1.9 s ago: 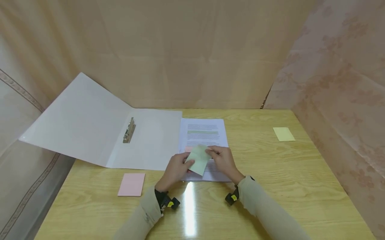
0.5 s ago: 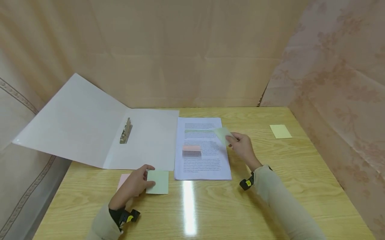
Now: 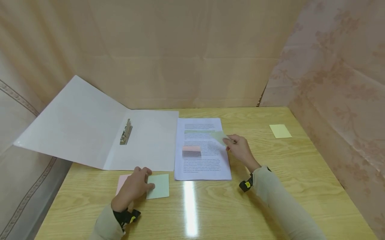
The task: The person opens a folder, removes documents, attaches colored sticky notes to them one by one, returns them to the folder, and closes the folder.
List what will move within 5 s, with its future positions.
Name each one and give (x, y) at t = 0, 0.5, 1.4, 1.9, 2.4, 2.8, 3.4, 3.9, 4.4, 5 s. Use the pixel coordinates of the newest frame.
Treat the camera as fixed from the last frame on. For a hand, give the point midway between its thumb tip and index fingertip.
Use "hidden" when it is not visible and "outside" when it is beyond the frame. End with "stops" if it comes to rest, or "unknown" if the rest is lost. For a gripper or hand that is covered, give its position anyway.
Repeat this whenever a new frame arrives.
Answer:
green sticky note pad: (158, 186) (155, 178) stops
green sticky note: (219, 137) (215, 139) (206, 147) (200, 151) (201, 154) (200, 158) (203, 163) (201, 161) (205, 154) (208, 151)
left hand: (154, 180) (163, 168) (185, 155) (193, 152) (197, 155) (197, 157) (197, 161) (196, 158) (199, 150) (203, 149)
right hand: (224, 139) (220, 140) (211, 148) (207, 152) (206, 155) (204, 158) (207, 160) (207, 158) (210, 151) (215, 148)

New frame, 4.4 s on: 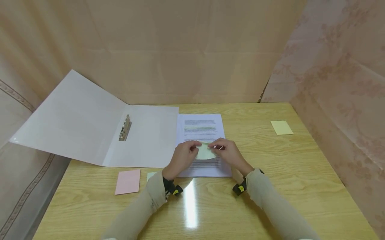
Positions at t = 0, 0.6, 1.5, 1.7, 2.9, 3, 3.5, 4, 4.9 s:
left hand: (200, 147) (204, 146) (208, 152) (208, 152) (207, 150) (207, 150) (205, 150) (205, 150) (204, 156)

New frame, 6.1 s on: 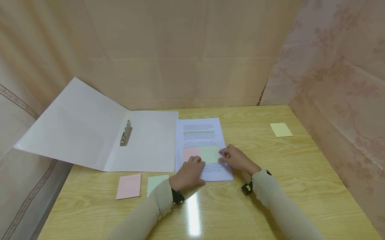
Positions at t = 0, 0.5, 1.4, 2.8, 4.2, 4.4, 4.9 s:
printed page with green highlight: (202, 145) (202, 145) (202, 145) (202, 145) (151, 133) (149, 135) (149, 136)
left hand: (206, 174) (202, 167) (200, 172) (198, 172) (135, 159) (129, 159) (159, 156)

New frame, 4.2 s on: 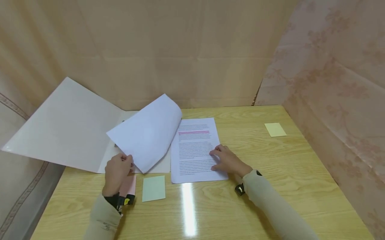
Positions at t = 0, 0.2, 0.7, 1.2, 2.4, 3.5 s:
left hand: (130, 160) (124, 160) (154, 156) (173, 157) (179, 163) (179, 163)
right hand: (211, 161) (211, 161) (211, 161) (211, 161) (211, 160) (216, 155)

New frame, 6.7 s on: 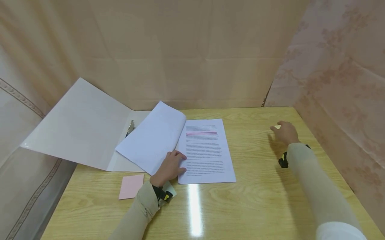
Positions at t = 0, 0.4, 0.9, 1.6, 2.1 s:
yellow sticky note pad: (278, 127) (283, 130) (280, 134) (268, 136) (254, 134)
right hand: (274, 125) (283, 135) (281, 138) (273, 134) (261, 132)

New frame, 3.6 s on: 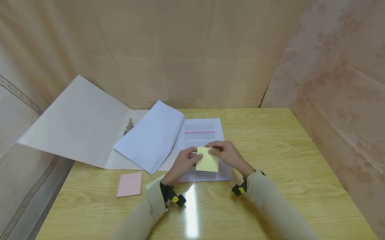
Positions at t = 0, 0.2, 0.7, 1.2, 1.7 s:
right hand: (208, 149) (205, 150) (201, 159) (206, 150) unknown

